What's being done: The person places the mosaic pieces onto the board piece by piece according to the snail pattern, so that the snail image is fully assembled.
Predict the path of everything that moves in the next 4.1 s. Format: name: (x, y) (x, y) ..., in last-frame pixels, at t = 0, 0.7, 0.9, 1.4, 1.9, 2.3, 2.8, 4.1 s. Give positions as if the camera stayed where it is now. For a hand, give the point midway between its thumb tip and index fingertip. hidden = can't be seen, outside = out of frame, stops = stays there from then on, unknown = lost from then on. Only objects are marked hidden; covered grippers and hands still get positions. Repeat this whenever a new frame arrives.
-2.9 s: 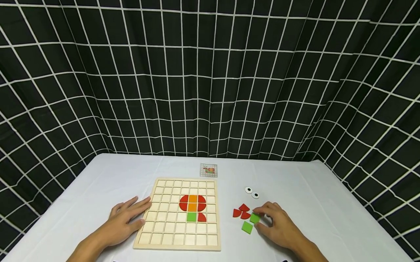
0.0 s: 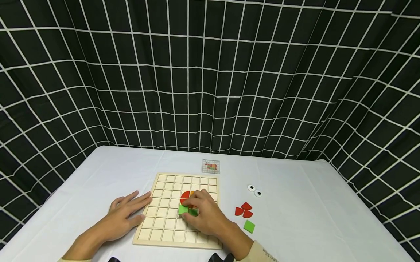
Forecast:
right hand: (186, 211) (186, 212) (187, 213) (192, 207) (224, 202) (239, 206) (241, 213) (238, 216)

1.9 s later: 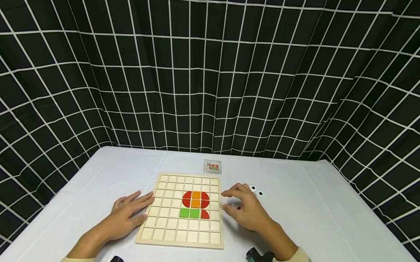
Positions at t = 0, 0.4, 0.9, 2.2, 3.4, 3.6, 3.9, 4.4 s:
red quarter-circle tile: (240, 211) (240, 212) (240, 212) (236, 212) (215, 202) (206, 201) (194, 202) (177, 204)
right hand: (226, 202) (240, 206) (243, 213) (240, 215) (217, 205) (209, 204) (196, 205) (179, 206)

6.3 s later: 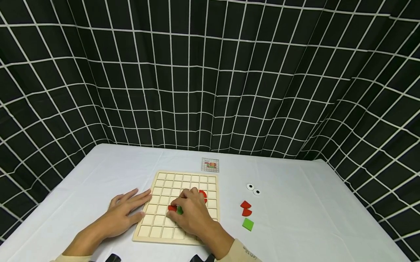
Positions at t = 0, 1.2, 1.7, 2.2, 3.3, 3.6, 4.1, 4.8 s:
green square tile: (248, 224) (248, 224) (248, 224) (248, 224) (246, 218) (246, 218) (244, 217) (239, 206)
red quarter-circle tile: (246, 213) (246, 213) (246, 213) (246, 213) (241, 209) (240, 209) (238, 206) (238, 206)
right hand: (172, 210) (202, 202) (229, 204) (244, 213) (245, 219) (248, 221) (247, 218) (241, 209)

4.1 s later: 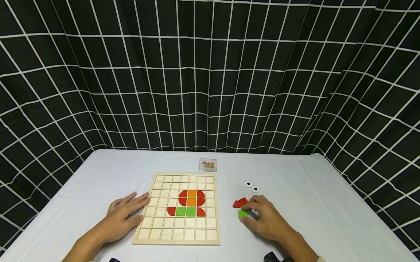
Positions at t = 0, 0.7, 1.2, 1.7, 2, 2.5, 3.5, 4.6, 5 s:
green square tile: (243, 214) (236, 203) (220, 198) (199, 196) (185, 195) (171, 194) (171, 201) stops
right hand: (246, 216) (239, 207) (222, 201) (201, 198) (186, 197) (173, 195) (173, 201) (174, 194) (190, 188)

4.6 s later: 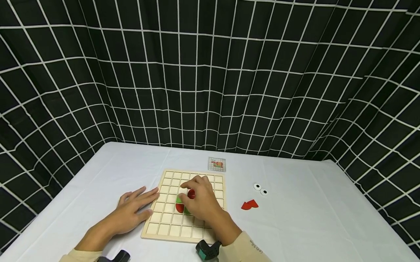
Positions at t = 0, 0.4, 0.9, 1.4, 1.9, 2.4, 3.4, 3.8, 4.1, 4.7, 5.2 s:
right hand: (185, 192) (201, 187) (225, 184) (247, 187) (250, 199) (248, 204) (250, 205) (250, 204) (251, 202) stops

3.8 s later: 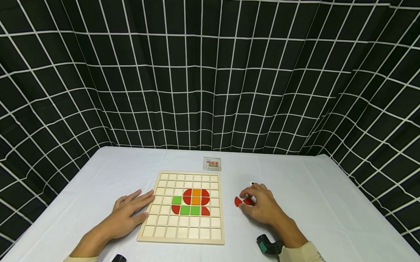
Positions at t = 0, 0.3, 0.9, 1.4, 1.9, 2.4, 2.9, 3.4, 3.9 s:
red quarter-circle tile: (248, 201) (249, 201) (249, 199) (247, 197) (247, 195) (242, 186) (228, 183) (206, 181) (185, 182)
right hand: (245, 202) (246, 200) (247, 199) (247, 197) (248, 196) (244, 187) (228, 184) (206, 181) (185, 181)

